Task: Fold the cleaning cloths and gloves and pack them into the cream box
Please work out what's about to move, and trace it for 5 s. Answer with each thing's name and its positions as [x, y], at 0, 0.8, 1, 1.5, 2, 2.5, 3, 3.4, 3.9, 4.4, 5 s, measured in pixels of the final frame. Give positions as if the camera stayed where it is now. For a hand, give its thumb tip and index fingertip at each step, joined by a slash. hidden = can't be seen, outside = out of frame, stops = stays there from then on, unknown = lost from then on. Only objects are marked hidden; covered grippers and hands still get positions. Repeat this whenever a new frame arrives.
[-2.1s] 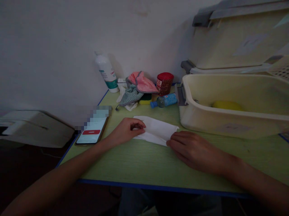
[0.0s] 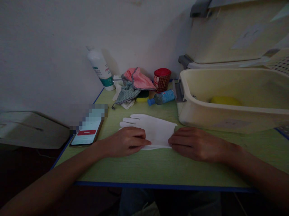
white cotton gloves: [152, 131] [152, 130] [152, 130] [153, 133] [153, 132] [152, 132] [152, 133] [152, 133] [152, 133] [152, 131] [153, 137]
left hand: [144, 143]/[151, 144] [149, 145]/[147, 146] [148, 145]/[148, 146] [143, 145]/[149, 149] [146, 147]/[152, 149] [147, 155]/[149, 157] [157, 178]/[168, 154] [158, 178]/[170, 153] [156, 179]/[168, 150] [156, 180]/[173, 159] [146, 153]/[150, 147]
right hand: [175, 146]/[173, 148] [175, 149]/[174, 152] [176, 144]/[173, 146] [173, 149]/[174, 151] [173, 149]/[172, 150] [169, 148]/[170, 150] [173, 145]/[171, 145] [174, 136]/[173, 138] [175, 137]/[176, 141] [178, 136]/[176, 140] [168, 168]/[157, 140]

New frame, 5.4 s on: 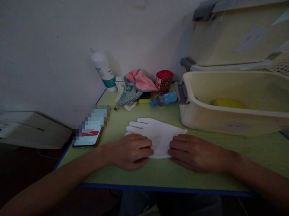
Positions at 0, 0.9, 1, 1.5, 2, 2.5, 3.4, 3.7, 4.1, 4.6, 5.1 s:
left hand: [146, 156]/[148, 156] [134, 149]/[138, 153] [133, 149]/[136, 153] [135, 150]/[136, 155] [136, 146]/[135, 153] [137, 149]/[136, 152] [143, 157]/[147, 155] [150, 154]/[152, 153] [151, 153]/[151, 154] [148, 151]/[153, 155] [150, 146]/[155, 147]
right hand: [171, 155]/[175, 158] [173, 156]/[177, 158] [172, 155]/[177, 158] [172, 156]/[176, 158] [172, 156]/[176, 158] [172, 156]/[176, 158] [171, 158]/[162, 155] [169, 157]/[167, 157] [169, 156]/[170, 158] [168, 159]/[171, 159] [163, 160]/[166, 157]

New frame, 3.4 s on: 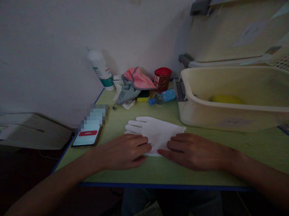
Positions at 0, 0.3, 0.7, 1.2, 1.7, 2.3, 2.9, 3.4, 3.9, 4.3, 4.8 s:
left hand: [142, 155]/[146, 153] [149, 152]/[151, 151] [150, 151]/[150, 152] [147, 149]/[152, 153] [149, 144]/[154, 145] [149, 137]/[151, 136] [146, 132]/[149, 133] [144, 130]/[147, 134] [144, 131]/[144, 128] [142, 128]/[142, 127] [143, 135]/[142, 135]
right hand: [171, 155]/[162, 152] [168, 154]/[166, 154] [168, 153]/[169, 155] [167, 157]/[170, 156] [162, 157]/[166, 154] [164, 150]/[164, 152] [164, 152]/[156, 148] [163, 151]/[158, 150] stops

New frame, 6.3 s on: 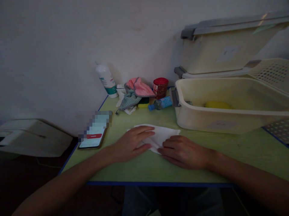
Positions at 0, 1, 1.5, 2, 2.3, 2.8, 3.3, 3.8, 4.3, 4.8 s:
white cotton gloves: [156, 137] [153, 139] [152, 139] [152, 139] [154, 138] [157, 147] [159, 150] [158, 150] [158, 150] [159, 148]
left hand: [151, 145]/[155, 134] [149, 135]/[145, 131] [148, 133]/[147, 128] [147, 130]/[149, 126] [149, 140]/[150, 143] [153, 169]/[158, 153] [154, 164]/[163, 148] [147, 142]/[143, 121] [147, 142]/[144, 127] [150, 142]/[145, 124]
right hand: [164, 153]/[163, 154] [167, 153]/[161, 154] [166, 152]/[158, 151] [165, 152]/[156, 150] [167, 151]/[159, 149] [171, 135]/[165, 134] [164, 139]/[167, 123] [166, 140]/[167, 124] [166, 140]/[172, 129] [167, 141]/[172, 133]

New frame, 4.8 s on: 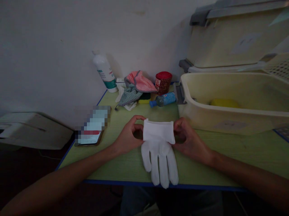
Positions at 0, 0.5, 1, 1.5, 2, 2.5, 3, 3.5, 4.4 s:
white cotton gloves: [159, 147] [162, 158] [163, 161] [164, 163] [164, 164] [160, 150] [157, 142] [158, 142] [158, 137]
left hand: [151, 141]/[145, 122] [150, 143]/[155, 153] [144, 145]/[155, 157] [148, 157]/[156, 154] [149, 153]/[155, 167] [147, 146]/[153, 156] [157, 145]/[158, 136] [156, 155]/[154, 147] [156, 171]/[166, 158]
right hand: [169, 140]/[174, 132] [172, 147]/[172, 154] [171, 154]/[172, 156] [173, 150]/[174, 155] [170, 154]/[175, 158] [171, 146]/[173, 150] [162, 147]/[159, 145] [165, 161]/[164, 151] [176, 151]/[173, 153]

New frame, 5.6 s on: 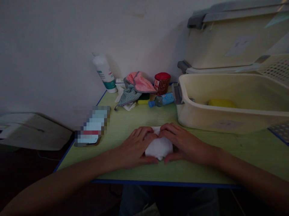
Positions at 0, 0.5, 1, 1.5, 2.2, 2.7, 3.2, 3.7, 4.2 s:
white cotton gloves: [159, 145] [158, 142] [157, 140] [159, 145] [157, 137] [157, 135] [157, 132] stops
left hand: [158, 162]/[158, 138] [151, 143]/[146, 125] [155, 140]/[145, 133] [157, 156]/[156, 156] [150, 143]/[150, 142] [148, 140]/[153, 139] [147, 128]/[146, 121] [150, 127]/[152, 127] [147, 128]/[156, 129]
right hand: [163, 161]/[159, 140] [161, 147]/[159, 124] [163, 143]/[162, 133] [168, 132]/[157, 133] [167, 156]/[164, 142] [166, 145]/[162, 145] [166, 127]/[167, 128] [166, 127]/[164, 125] [162, 137]/[159, 131]

